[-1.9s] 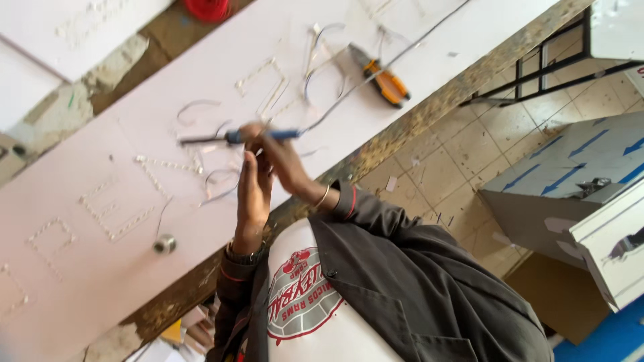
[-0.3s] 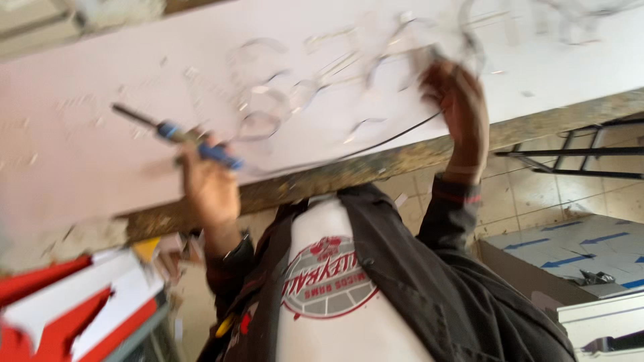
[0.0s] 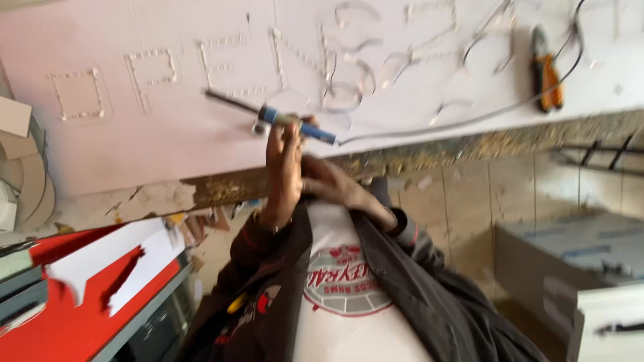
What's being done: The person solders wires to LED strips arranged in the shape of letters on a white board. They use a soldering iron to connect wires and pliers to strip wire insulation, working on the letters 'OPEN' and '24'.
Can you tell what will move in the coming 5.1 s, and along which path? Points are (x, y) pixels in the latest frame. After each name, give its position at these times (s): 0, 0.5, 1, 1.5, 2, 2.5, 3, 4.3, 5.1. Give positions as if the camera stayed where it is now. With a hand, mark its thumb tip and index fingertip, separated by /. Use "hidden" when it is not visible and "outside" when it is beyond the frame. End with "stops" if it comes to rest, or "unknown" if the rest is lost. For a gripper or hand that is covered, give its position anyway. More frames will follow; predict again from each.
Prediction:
blue soldering iron: (274, 117) (240, 100) (452, 1) (302, 86) (294, 104) (300, 111) (300, 108) (294, 108) (292, 108)
short blue wire: hidden hidden hidden (239, 154) (234, 162) (258, 155) stops
short dark wire: hidden (259, 64) (259, 64) (248, 111) (279, 126) (279, 132) stops
short black wire: hidden (278, 87) (278, 87) (277, 149) (285, 154) stops
left hand: (284, 122)/(287, 112) (257, 114)/(264, 103) (295, 151)/(292, 131) (279, 155)/(284, 151) (275, 147)/(274, 142) (244, 125)/(238, 123) (242, 100)/(240, 98) stops
right hand: (296, 175)/(287, 160) (278, 108)/(274, 120) (461, 33)/(447, 6) (310, 76)/(309, 79) (300, 97)/(301, 100) (306, 106)/(305, 107) (305, 104)/(303, 104) (299, 102)/(304, 110) (296, 103)/(301, 112)

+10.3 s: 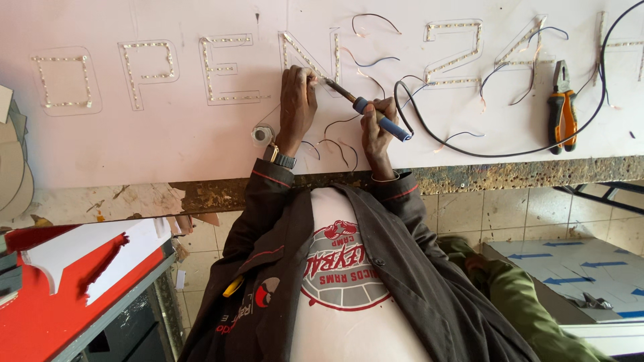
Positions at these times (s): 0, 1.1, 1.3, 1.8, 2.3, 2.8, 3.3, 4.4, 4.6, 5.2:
blue soldering iron: (364, 107) (374, 105) (372, 106) (335, 100) (311, 102) (275, 98) (272, 101) (375, 111) (387, 111) (441, 110)
small spool of solder: (263, 134) (263, 134) (250, 143) (211, 157) (182, 159) (178, 155) stops
short blue wire: (312, 145) (312, 145) (312, 145) (312, 145) (312, 145) (312, 145) (312, 145) (262, 177) (249, 160) (211, 110)
left hand: (308, 80)/(313, 79) (309, 83)/(311, 81) (289, 99)/(289, 98) (230, 102)/(229, 101) (195, 96)/(195, 93) (198, 100)/(194, 99) (199, 99)/(196, 99) (274, 184)/(270, 165) (256, 159)/(257, 158) (211, 108)/(167, 93)
right hand: (371, 105)/(373, 114) (384, 105)/(379, 104) (384, 106)/(380, 104) (345, 95)/(343, 96) (322, 94)/(320, 98) (283, 86)/(281, 91) (281, 88)/(280, 94) (392, 110)/(383, 118) (402, 109)/(397, 123) (460, 107)/(441, 108)

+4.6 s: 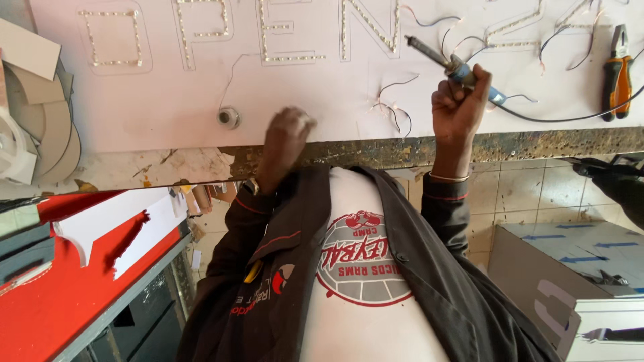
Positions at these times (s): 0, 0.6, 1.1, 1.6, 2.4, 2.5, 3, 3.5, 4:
blue soldering iron: (458, 70) (519, 67) (512, 81) (503, 86) (490, 76) (462, 64) (388, 63) (426, 52) (379, 67)
short blue wire: (309, 125) (263, 71) (312, 88) (308, 82) stops
short dark wire: (396, 83) (396, 83) (396, 83) (396, 83) (397, 66) (387, 69) (353, 59) (324, 50) (324, 50)
short black wire: (393, 114) (393, 114) (393, 114) (393, 114) (398, 95) (388, 93) (362, 85) (370, 66) (341, 87)
left hand: (308, 126)/(310, 124) (263, 73)/(228, 52) (306, 68)/(301, 65) (386, 111)/(383, 106) (401, 70)/(399, 67) (396, 73)/(395, 69) (366, 86)/(362, 88) (288, 81)/(285, 72) (285, 74)/(292, 58)
right hand: (475, 68)/(468, 83) (540, 63)/(520, 65) (534, 76)/(514, 86) (524, 81)/(506, 89) (514, 86)/(498, 75) (463, 84)/(465, 71) (368, 87)/(383, 82) (397, 65)/(416, 70) (358, 79)/(377, 79)

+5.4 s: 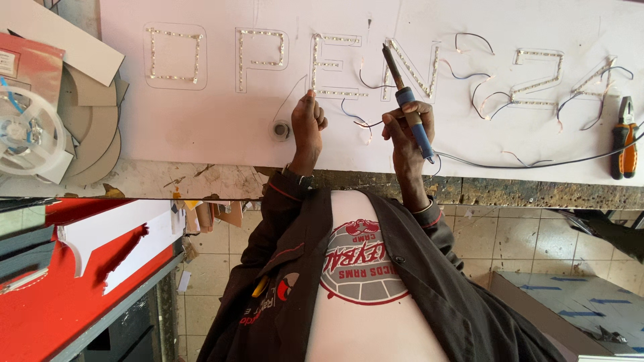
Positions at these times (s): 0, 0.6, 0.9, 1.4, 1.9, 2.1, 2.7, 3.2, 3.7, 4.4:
blue soldering iron: (406, 100) (408, 100) (388, 106) (378, 106) (384, 115) (378, 114) (371, 113) stops
short black wire: (370, 125) (370, 126) (355, 136) (329, 127) (307, 120) (309, 118) (312, 119) stops
left hand: (310, 90)/(318, 98) (309, 84)/(321, 111) (316, 117)/(323, 141) (308, 127)/(319, 126) (302, 126)/(304, 123) (303, 122)/(304, 121) (307, 123)/(308, 125) stops
right hand: (386, 115)/(406, 108) (386, 118)/(406, 111) (366, 129)/(387, 118) (388, 110)/(385, 109) (392, 111)/(390, 111) (387, 109)/(385, 109) stops

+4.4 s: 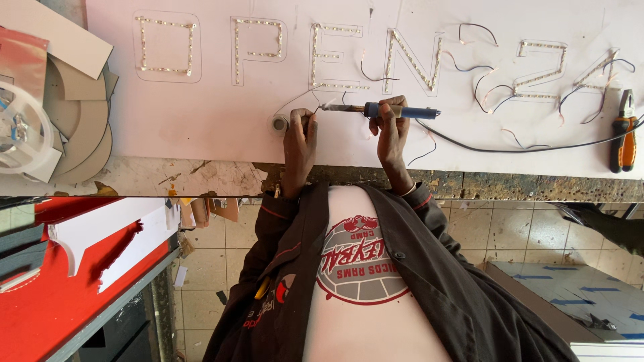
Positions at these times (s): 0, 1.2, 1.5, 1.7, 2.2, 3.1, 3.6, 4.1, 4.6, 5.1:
blue soldering iron: (377, 110) outside outside outside hidden hidden hidden hidden hidden hidden
orange and black pliers: (624, 131) (624, 131) (624, 131) (624, 131) (597, 141) (490, 137) (438, 136) (459, 143) (427, 143) (426, 143)
short black wire: (316, 111) (319, 123) (346, 124) (363, 130) (385, 127) (439, 129) (424, 125) (415, 135) (425, 128) (419, 130)
left hand: (310, 116)/(311, 115) (319, 127)/(317, 124) (344, 129)/(342, 128) (363, 135)/(356, 137) (387, 132)/(385, 130) (441, 133)/(437, 130) (425, 130)/(422, 128) (426, 130)/(423, 128) (423, 132)/(423, 131) (421, 134)/(420, 133)
right hand: (387, 104)/(384, 103) outside outside (603, 108)/(606, 108) (582, 146)/(571, 164) (465, 165)/(468, 146) (428, 156)/(423, 150) (444, 155)/(442, 149) (421, 164)/(406, 154) (420, 157)/(415, 159)

